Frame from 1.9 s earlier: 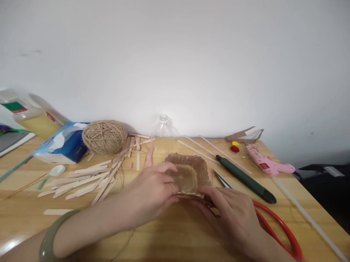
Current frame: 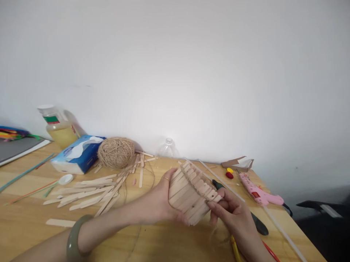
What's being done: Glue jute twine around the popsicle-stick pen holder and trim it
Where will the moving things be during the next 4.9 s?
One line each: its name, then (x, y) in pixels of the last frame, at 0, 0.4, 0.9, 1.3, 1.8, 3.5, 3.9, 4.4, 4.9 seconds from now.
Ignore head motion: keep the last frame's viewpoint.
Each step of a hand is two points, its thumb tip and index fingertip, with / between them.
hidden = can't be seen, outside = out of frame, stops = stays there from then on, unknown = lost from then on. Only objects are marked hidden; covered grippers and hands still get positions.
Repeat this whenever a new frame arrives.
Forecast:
popsicle-stick pen holder: (192, 193) (188, 176) (177, 169) (178, 177) (178, 193) (177, 209) (179, 207) (182, 195) (186, 202)
braided jute twine length: (197, 186) (197, 178) (191, 174) (195, 173) (193, 192) (195, 211) (185, 201) (183, 204) (192, 214)
left hand: (188, 225)/(176, 167) (166, 177)/(179, 181) (172, 183)/(166, 153) (167, 177)/(172, 173) (160, 185)/(170, 193) (170, 180)/(171, 189) (167, 188)/(167, 193) (172, 210)/(183, 176) (183, 233)/(195, 222)
right hand: (206, 198)/(215, 207) (207, 195)/(209, 179) (214, 192)/(208, 190) (223, 190)/(214, 198) (222, 201)/(220, 218) (190, 253)/(198, 251) (189, 243)/(198, 252) (191, 220)/(201, 197) (205, 222)/(203, 222)

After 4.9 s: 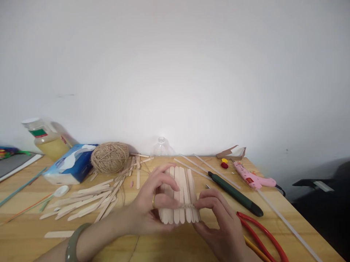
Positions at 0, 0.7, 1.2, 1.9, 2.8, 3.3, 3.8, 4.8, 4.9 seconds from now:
popsicle-stick pen holder: (178, 196) (188, 199) (186, 184) (180, 181) (171, 176) stops
braided jute twine length: (185, 206) (195, 206) (184, 193) (183, 193) (181, 203) (182, 217) (184, 214) (179, 199) (176, 199)
left hand: (177, 225)/(186, 212) (181, 202)/(176, 174) (173, 193)/(179, 176) (174, 191)/(175, 188) (168, 189)/(168, 189) (170, 191)/(166, 191) (173, 194)/(175, 188) (180, 193)/(172, 196) (177, 190)/(170, 194)
right hand: (199, 212)/(195, 211) (207, 176)/(204, 173) (192, 196)/(192, 195) (187, 191)/(186, 192) (184, 217)/(190, 227) outside (192, 216)/(199, 230) (181, 204)/(181, 214) (180, 206)/(179, 213)

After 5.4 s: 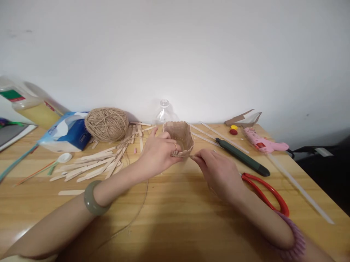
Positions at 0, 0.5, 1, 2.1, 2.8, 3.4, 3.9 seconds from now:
popsicle-stick pen holder: (178, 140) (183, 153) (192, 165) (175, 164) (175, 161) (176, 158) (173, 159)
braided jute twine length: (189, 156) (195, 149) (193, 157) (194, 171) (186, 160) (188, 169) (188, 179)
left hand: (184, 158)/(177, 157) (184, 161)/(178, 155) (189, 175)/(198, 135) (185, 166)/(191, 165) (182, 167)/(194, 148) (186, 170)/(193, 160) (180, 171)/(193, 159)
right hand: (193, 157)/(198, 163) (207, 147)/(208, 154) (204, 154)/(205, 149) (201, 173)/(204, 188) (197, 161)/(195, 149) (196, 168)/(194, 176) (200, 197)/(187, 187)

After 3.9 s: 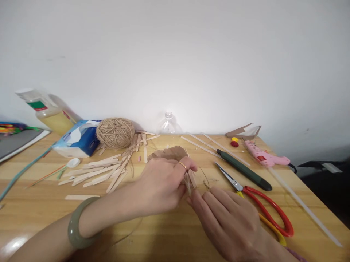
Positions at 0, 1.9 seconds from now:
popsicle-stick pen holder: (175, 169) (198, 175)
braided jute twine length: (189, 189) (177, 191)
left hand: (182, 181)/(194, 169) (185, 174)/(179, 187)
right hand: (200, 206)/(189, 196) (243, 223)/(235, 229)

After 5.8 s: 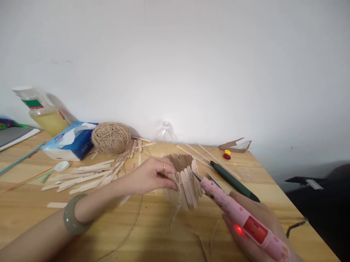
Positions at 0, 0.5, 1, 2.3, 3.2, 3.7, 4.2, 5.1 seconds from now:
popsicle-stick pen holder: (183, 182) (184, 183) (184, 181) (172, 172) (176, 189) (181, 202) (187, 213) (186, 173)
braided jute twine length: (176, 210) (174, 207) (172, 205) (186, 185) (186, 183) (185, 182) (184, 188) (185, 185)
pink hot glue gun: hidden (243, 211) (244, 170) (253, 179) stops
left hand: (179, 187)/(174, 189) (180, 190)/(171, 191) (176, 187)/(170, 190) (180, 183)/(179, 182) (176, 185)/(166, 190) (171, 187)/(165, 191) (173, 197)/(163, 198) (181, 188)/(184, 186)

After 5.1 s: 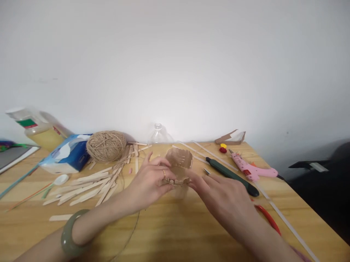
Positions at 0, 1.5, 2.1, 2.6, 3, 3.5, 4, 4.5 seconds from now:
popsicle-stick pen holder: (178, 171) (178, 189) (181, 214) (181, 179) (173, 181) (170, 180) (170, 177) (167, 177)
braided jute twine length: (178, 183) (179, 189) (178, 190) (172, 174) (175, 171) (173, 169) (167, 169) (170, 170)
left hand: (175, 187)/(178, 184) (177, 194)/(182, 177) (173, 191)/(160, 200) (176, 172)/(173, 186) (176, 176)/(171, 192) (174, 174)/(173, 189) (169, 168)/(166, 184) (169, 174)/(163, 191)
right hand: (193, 184)/(186, 174) (185, 182)/(187, 187) (186, 176)/(190, 183) (191, 187)/(182, 184) (190, 191)/(177, 185) (176, 184)/(176, 189) (185, 169)/(176, 168) (174, 185)/(170, 184)

